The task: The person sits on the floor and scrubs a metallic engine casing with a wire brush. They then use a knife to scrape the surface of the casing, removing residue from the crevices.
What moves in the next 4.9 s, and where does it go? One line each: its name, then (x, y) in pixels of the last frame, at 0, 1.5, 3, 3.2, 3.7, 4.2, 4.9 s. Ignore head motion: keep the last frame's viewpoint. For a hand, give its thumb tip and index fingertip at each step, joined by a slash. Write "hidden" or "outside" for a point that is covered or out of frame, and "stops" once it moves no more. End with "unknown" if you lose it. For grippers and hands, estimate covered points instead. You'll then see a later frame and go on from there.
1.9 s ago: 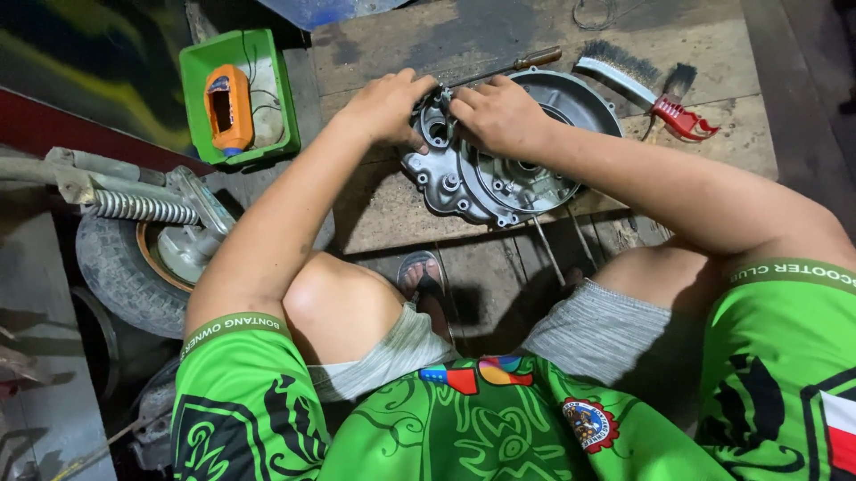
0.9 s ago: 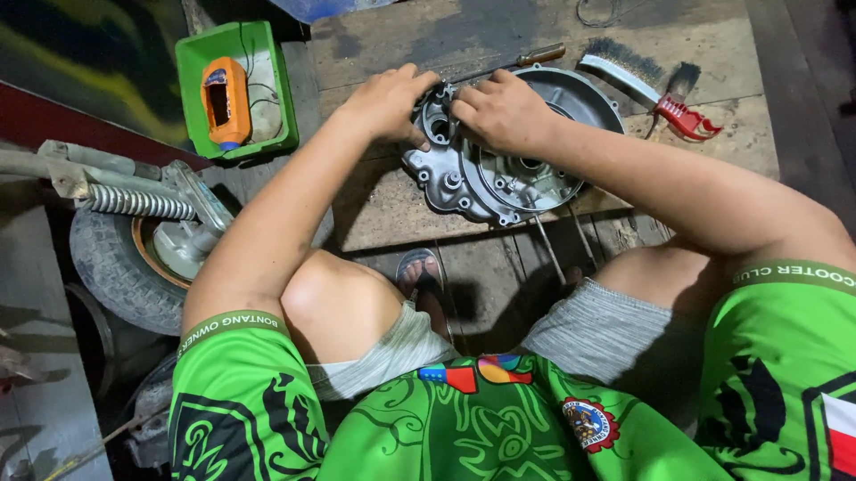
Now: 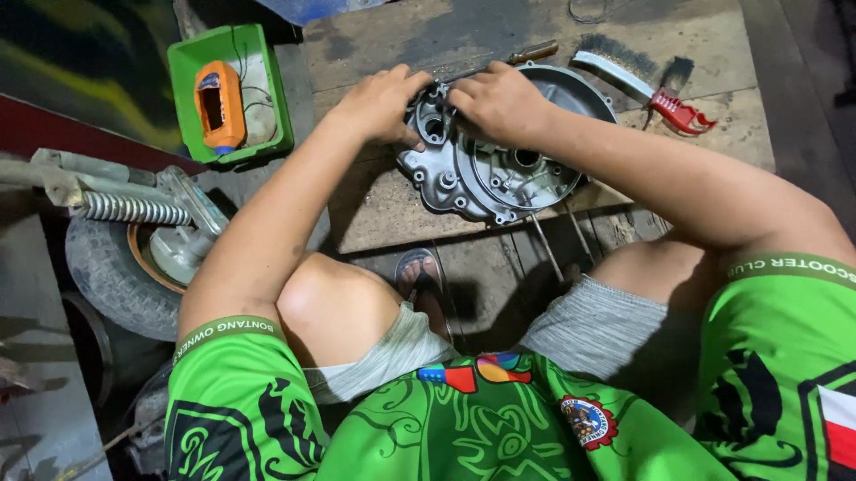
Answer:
small dark scraper knife: hidden (478, 93) (456, 110) hidden hidden hidden hidden
right hand: (450, 118)/(462, 108) (482, 103)/(463, 92) (453, 119)/(443, 103) (456, 119)/(442, 108) (457, 120)/(444, 113) (457, 125)/(447, 117) (454, 116)/(446, 109)

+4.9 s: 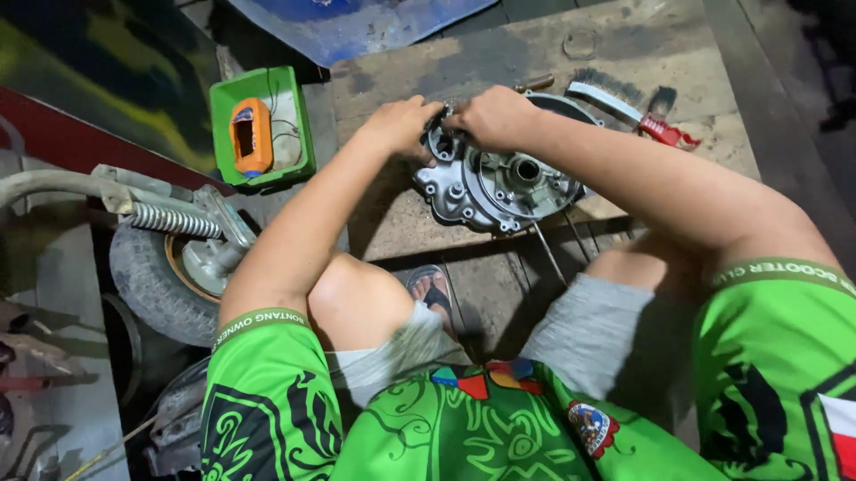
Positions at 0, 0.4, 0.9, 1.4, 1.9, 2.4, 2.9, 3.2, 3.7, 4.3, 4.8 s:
small dark scraper knife: hidden hidden (480, 125) (480, 127) (455, 129) (451, 125) (448, 128) (447, 121) stops
right hand: (460, 137)/(453, 132) (451, 152)/(444, 127) (485, 140)/(467, 119) (473, 141)/(467, 126) (452, 141)/(439, 129) (449, 134)/(450, 128) (443, 137)/(440, 128) (447, 127)/(438, 126) (445, 131)/(444, 124) (448, 125)/(452, 118) (448, 121)/(451, 115)

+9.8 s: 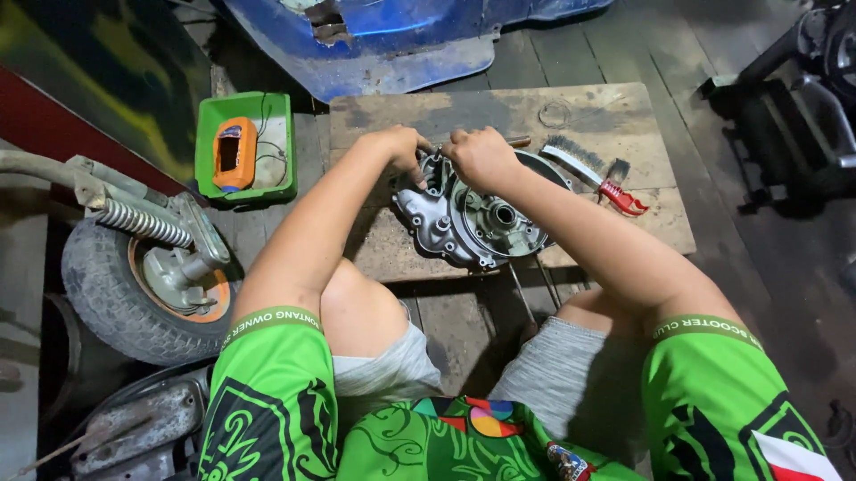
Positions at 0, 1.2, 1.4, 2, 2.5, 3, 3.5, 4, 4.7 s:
right hand: (454, 162)/(455, 160) (451, 162)/(457, 162) (451, 164)/(460, 163) (443, 163)/(448, 162) (440, 169)/(444, 169) (442, 180)/(444, 178) (454, 174)/(456, 168) stops

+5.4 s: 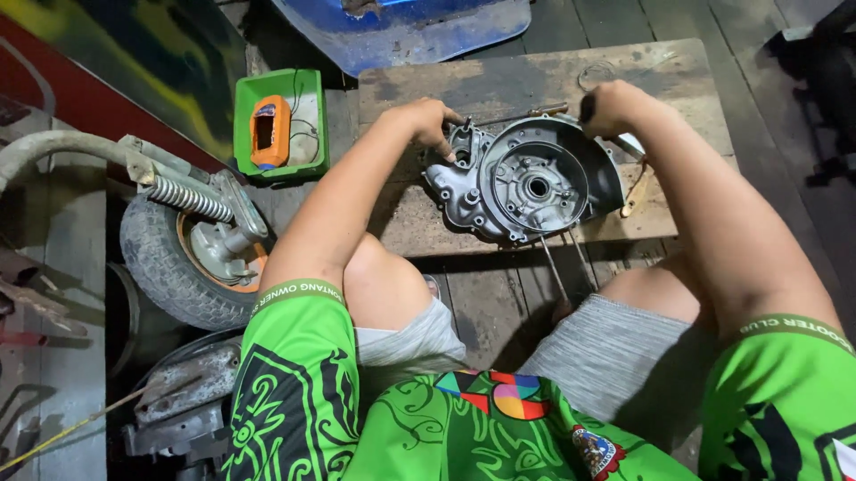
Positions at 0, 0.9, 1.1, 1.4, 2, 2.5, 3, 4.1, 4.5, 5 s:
small dark scraper knife: (587, 107) (484, 131) (478, 130) hidden hidden hidden hidden hidden hidden (521, 100)
right hand: (587, 129)/(593, 132) (486, 143)/(482, 131) (480, 140)/(479, 130) (479, 144)/(480, 135) (479, 144)/(476, 132) (482, 145)/(475, 129) (484, 155)/(478, 138) (489, 140)/(483, 139) (494, 132)/(484, 129) (536, 114)/(529, 105)

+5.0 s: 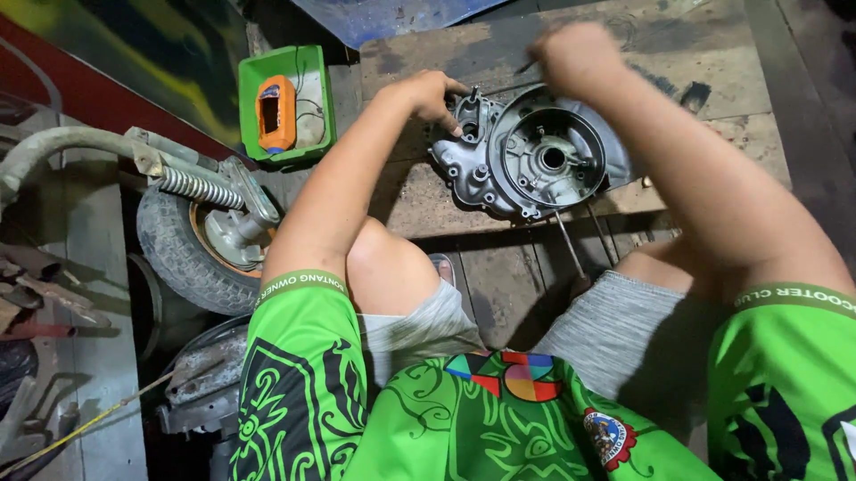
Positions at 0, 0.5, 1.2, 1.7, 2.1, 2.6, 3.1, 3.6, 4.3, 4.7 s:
silver metal engine casing: (530, 152) (538, 150) (537, 156) (538, 154) (536, 155) (536, 146) stops
red-handled wire brush: (665, 107) (665, 107) (670, 106) (639, 69) (518, 129) (483, 149) (485, 128) (486, 156) (486, 143) (484, 147)
small dark scraper knife: (528, 63) (660, 80) (694, 97) hidden hidden hidden hidden hidden hidden hidden
left hand: (459, 137)/(470, 91) (459, 137)/(468, 91) (458, 141)/(468, 95) (462, 144)/(469, 92) (468, 155)/(470, 90) (466, 155)/(469, 93) stops
right hand: (545, 78)/(537, 68) (645, 97)/(676, 91) (682, 135)/(700, 110) (648, 68)/(660, 78) (528, 134)/(520, 120) (498, 181)/(501, 133) (494, 160)/(501, 114) (485, 194)/(492, 146) (490, 185)/(497, 136) (489, 188)/(497, 141)

